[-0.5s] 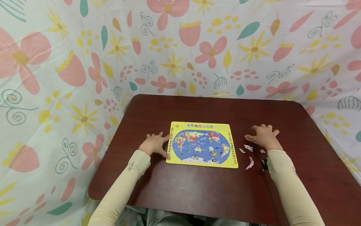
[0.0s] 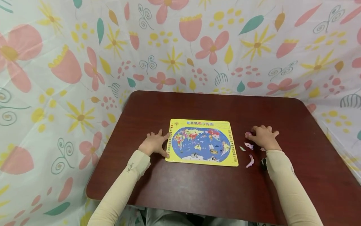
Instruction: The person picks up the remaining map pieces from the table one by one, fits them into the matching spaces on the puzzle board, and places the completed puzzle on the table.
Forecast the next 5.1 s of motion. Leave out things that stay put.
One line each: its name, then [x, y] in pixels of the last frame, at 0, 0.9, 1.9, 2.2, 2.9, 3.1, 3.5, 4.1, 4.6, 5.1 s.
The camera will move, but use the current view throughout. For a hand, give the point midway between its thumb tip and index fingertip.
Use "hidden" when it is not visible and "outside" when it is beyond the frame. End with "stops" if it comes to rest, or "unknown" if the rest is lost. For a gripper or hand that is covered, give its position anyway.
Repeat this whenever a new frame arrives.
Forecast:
large pink-red map piece: [249, 135] [246, 132] [220, 128] [214, 129] [212, 132] [212, 133] [212, 134] [211, 132] [212, 132] [215, 133]
right hand: [255, 134] [252, 132] [226, 129] [220, 130] [216, 134] [215, 134] [216, 134] [214, 133] [215, 132] [228, 130]

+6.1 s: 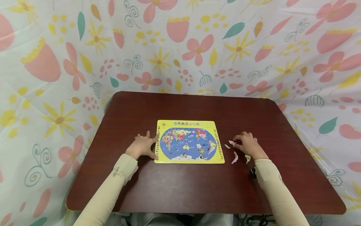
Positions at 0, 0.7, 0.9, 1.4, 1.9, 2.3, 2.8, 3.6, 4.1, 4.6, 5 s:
small lilac angular map piece: [232, 143] [232, 142] [230, 140] [219, 134] [208, 132] [203, 134] [203, 135] [204, 134] hidden hidden hidden
right hand: [239, 143] [240, 143] [239, 141] [226, 135] [212, 135] [209, 136] [208, 136] [209, 133] [216, 134] [231, 143] [234, 146]

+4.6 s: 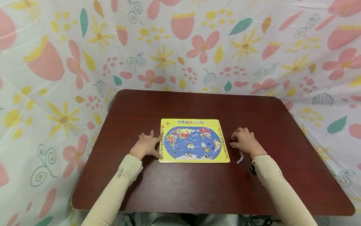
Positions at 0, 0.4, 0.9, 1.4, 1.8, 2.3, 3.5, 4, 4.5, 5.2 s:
small pale green map piece: [232, 146] [234, 145] [233, 146] [230, 141] [221, 138] [208, 136] hidden hidden hidden hidden
right hand: [237, 142] [239, 146] [240, 148] [236, 144] [227, 139] [214, 138] [220, 134] [234, 142] [246, 157] [244, 155]

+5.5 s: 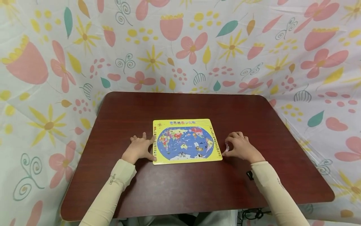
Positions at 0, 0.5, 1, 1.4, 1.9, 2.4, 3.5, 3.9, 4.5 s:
long curved pink map piece: [227, 148] [212, 145] [209, 145] [208, 145] [208, 145] hidden hidden hidden hidden
right hand: [229, 149] [217, 146] [211, 147] [210, 147] [211, 146] [224, 141] [246, 141] [246, 142] [240, 139]

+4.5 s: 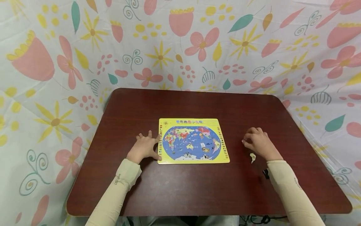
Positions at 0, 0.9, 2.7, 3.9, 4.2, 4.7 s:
tiny pale pink map piece: [244, 141] [222, 139] [217, 139] hidden hidden hidden
right hand: [249, 142] [226, 140] [222, 142] [255, 154] [256, 157] [257, 158]

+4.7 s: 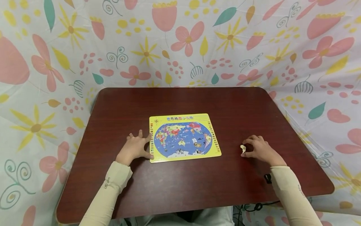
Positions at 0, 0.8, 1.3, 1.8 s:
pale yellow tapered map piece: [243, 149] [241, 146] [225, 143] [216, 141]
right hand: [248, 149] [244, 146] [229, 145] [220, 142]

